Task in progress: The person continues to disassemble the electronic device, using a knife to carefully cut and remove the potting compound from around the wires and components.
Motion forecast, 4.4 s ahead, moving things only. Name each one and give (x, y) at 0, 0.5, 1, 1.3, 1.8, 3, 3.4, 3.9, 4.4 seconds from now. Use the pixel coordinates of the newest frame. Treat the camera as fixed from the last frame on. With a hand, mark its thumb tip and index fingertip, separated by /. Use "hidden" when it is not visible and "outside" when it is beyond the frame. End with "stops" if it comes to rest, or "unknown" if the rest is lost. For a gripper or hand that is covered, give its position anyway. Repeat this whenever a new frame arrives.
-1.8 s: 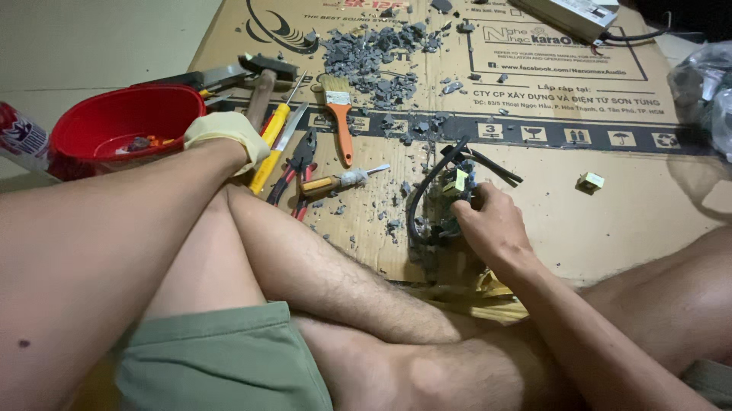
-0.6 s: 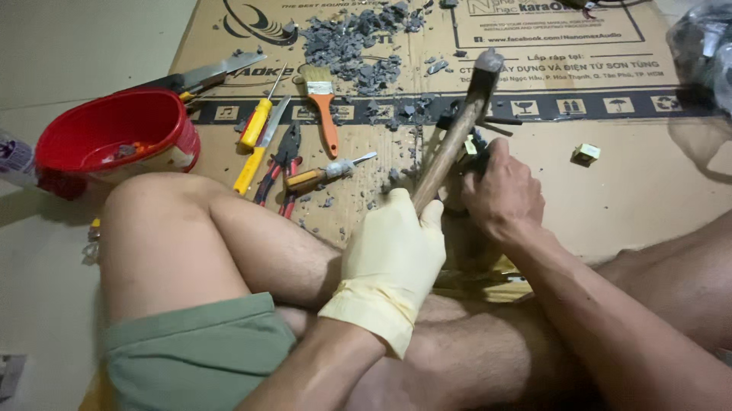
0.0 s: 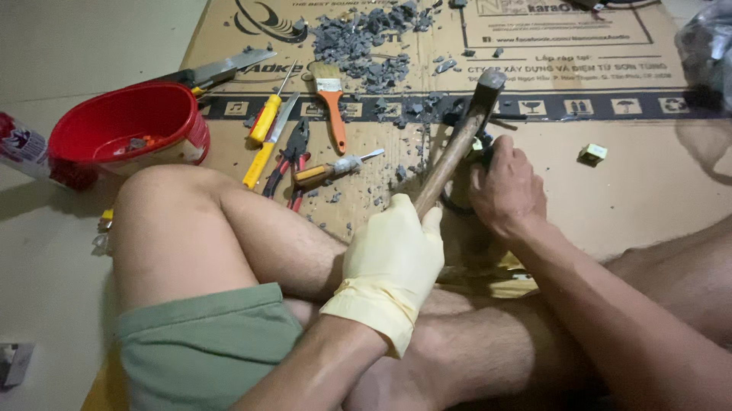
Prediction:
wooden-handled hammer: (455, 153) (459, 137) (462, 75) (447, 70) (438, 145) (287, 55) (238, 73) (250, 86) (246, 113)
green circuit board with black cables: (480, 158) (482, 159) (473, 157) (472, 156) (472, 149) (455, 149) (451, 155) stops
left hand: (437, 216)/(406, 226) (438, 197)/(407, 199) (443, 143)/(430, 176) (440, 123)/(410, 152) (420, 198)/(392, 215) (274, 98)/(245, 102) (220, 97)/(204, 102) (229, 127)/(217, 120) (271, 119)/(265, 121)
right hand: (482, 171)/(497, 163) (472, 199)/(503, 199) (481, 188)/(491, 198) (475, 189)/(498, 194) (476, 173)/(490, 182) (466, 170)/(472, 187) (452, 179)/(465, 194) (451, 178)/(462, 195) (464, 180)/(468, 189)

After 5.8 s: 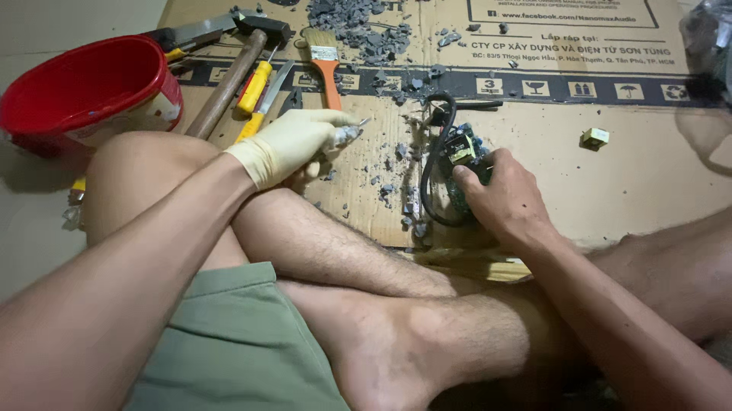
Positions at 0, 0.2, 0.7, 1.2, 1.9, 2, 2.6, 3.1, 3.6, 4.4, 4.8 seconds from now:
green circuit board with black cables: (464, 161) (465, 162) (457, 159) (418, 180) (457, 187) (438, 190) (438, 187) (451, 191) (441, 188) stops
amber-handled flat screwdriver: (337, 137) (342, 139) (354, 155) (360, 164) (369, 170) (370, 171) (378, 177) (371, 174) (365, 172) (374, 171) (367, 175)
left hand: (335, 150)/(355, 129) (358, 137)/(356, 140) (374, 155)/(361, 159) (361, 164)/(375, 168) (440, 164)/(436, 167) (412, 132)/(409, 136) (385, 178)/(366, 185) (449, 151)/(445, 135) (373, 164)/(359, 178) (388, 171)/(379, 182) (384, 171)/(376, 183)
right hand: (467, 171)/(489, 169) (464, 174)/(491, 169) (461, 169)/(479, 157) (444, 190)/(433, 173) (455, 207)/(467, 182) (458, 208)/(466, 183) (460, 208)/(471, 179) (455, 210)/(465, 184) (454, 211)/(469, 183) (448, 211)/(470, 184) (447, 214)/(471, 183)

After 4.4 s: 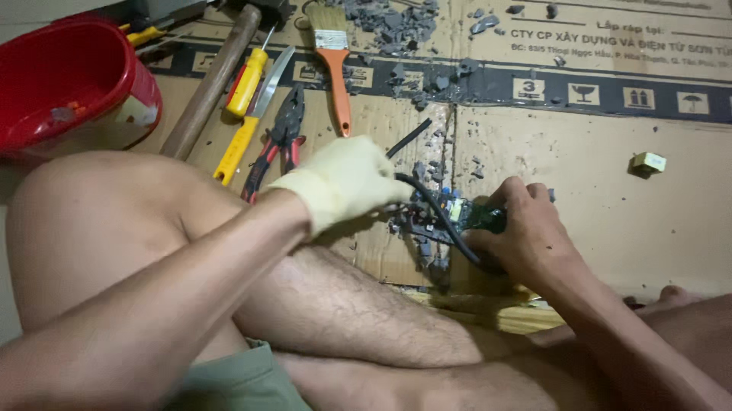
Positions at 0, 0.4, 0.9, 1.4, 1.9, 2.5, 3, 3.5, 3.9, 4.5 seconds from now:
green circuit board with black cables: (462, 213) (457, 211) (460, 212) (462, 213) (488, 214) (462, 207) (464, 206) (452, 232) (496, 217) (500, 228)
amber-handled flat screwdriver: (387, 203) (381, 219) hidden hidden hidden (373, 251) (369, 255) (362, 261) (355, 267) (391, 347)
left hand: (404, 208)/(392, 219) (400, 211)/(389, 223) (398, 226)/(384, 217) (425, 256)/(409, 246) (480, 241)/(459, 232) (399, 231)/(386, 235) (398, 218)/(385, 207) (386, 219)/(370, 215) (363, 169)/(374, 196) (375, 183)/(371, 208)
right hand: (468, 245)/(495, 212) (466, 246)/(496, 210) (470, 244)/(499, 214) (471, 241)/(499, 213) (474, 242)/(494, 213) (473, 237)/(499, 207) (477, 231)/(500, 204) (452, 246)/(478, 261) (510, 249)/(503, 234) (510, 244)/(506, 223)

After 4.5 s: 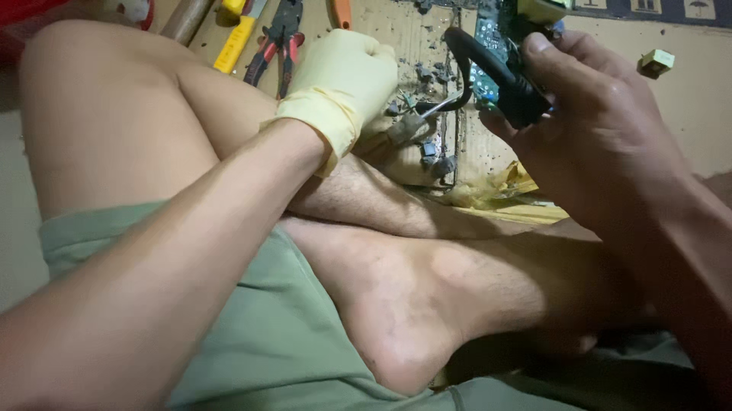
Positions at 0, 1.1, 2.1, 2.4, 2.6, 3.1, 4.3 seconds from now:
green circuit board with black cables: (517, 40) (497, 43) (485, 63) (478, 70) (469, 69) (466, 69) (463, 106)
left hand: (379, 62)/(375, 94) (370, 117)/(361, 117) (455, 33)/(450, 56) (482, 19)/(486, 47) (471, 22)/(486, 51) (464, 23)/(482, 57) (452, 81)/(467, 67)
right hand: (528, 51)/(522, 38) (541, 37)/(497, 41) (473, 149)/(506, 91) (507, 81)/(522, 74) (497, 82)/(515, 76) (494, 84)/(513, 80) (505, 104)/(499, 127)

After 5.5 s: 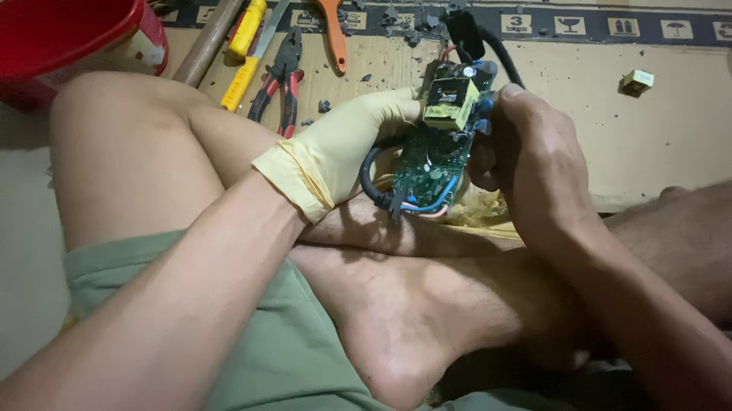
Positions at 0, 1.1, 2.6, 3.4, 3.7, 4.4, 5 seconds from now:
green circuit board with black cables: (443, 138) (435, 139) (444, 150) (447, 141) (447, 140) (475, 87) (440, 81)
left hand: (439, 117)/(451, 115) (418, 128)/(426, 124) (441, 125)/(462, 126) (442, 99)/(456, 114) (449, 102)/(465, 120) (420, 33)/(442, 89) (387, 61)/(381, 81)
right hand: (510, 100)/(491, 146) (496, 94)/(476, 147) (519, 87)/(468, 120) (498, 91)/(471, 120) (498, 92)/(466, 117) (530, 89)/(508, 98) (486, 91)/(546, 38)

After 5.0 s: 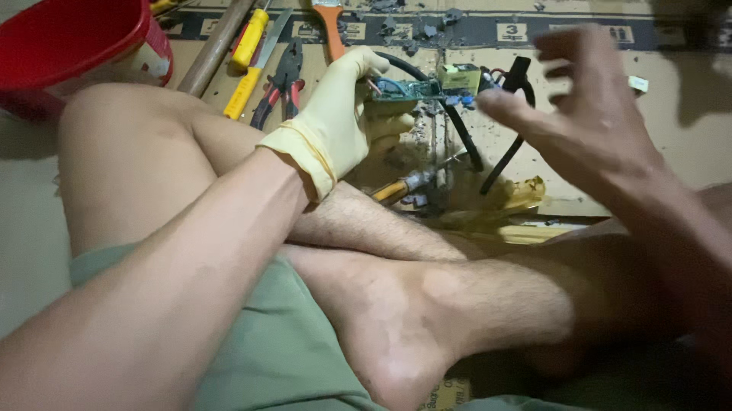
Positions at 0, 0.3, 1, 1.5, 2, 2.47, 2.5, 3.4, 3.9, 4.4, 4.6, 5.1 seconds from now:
green circuit board with black cables: (438, 90) (444, 101) (474, 70) (443, 107) (463, 109) (453, 104) (454, 105) (460, 96) (464, 92) (478, 76) (479, 78) (457, 90)
amber-handled flat screwdriver: (411, 183) (411, 183) (397, 132) (397, 121) (422, 106) (444, 92) (434, 93) hidden hidden hidden hidden hidden
left hand: (386, 72)/(380, 91) (396, 52)/(403, 61) (400, 136)/(380, 163) (389, 130)/(414, 127) (443, 117)/(442, 117) (417, 98)/(408, 113) (404, 104)/(395, 121) (474, 105)/(468, 95) (443, 115)/(439, 121) (486, 88)/(467, 97) (465, 79)/(465, 81) (433, 83)/(428, 77)
right hand: (482, 100)/(540, 48) (469, 136)/(483, 110) (486, 96)/(505, 105) (459, 129)/(477, 128) (463, 122)/(479, 113) (470, 124)/(493, 127) (470, 124)/(496, 130) (497, 113)/(496, 126) (473, 107)/(482, 100) (484, 90)/(495, 115) (481, 93)/(490, 116) (464, 106)/(474, 100)

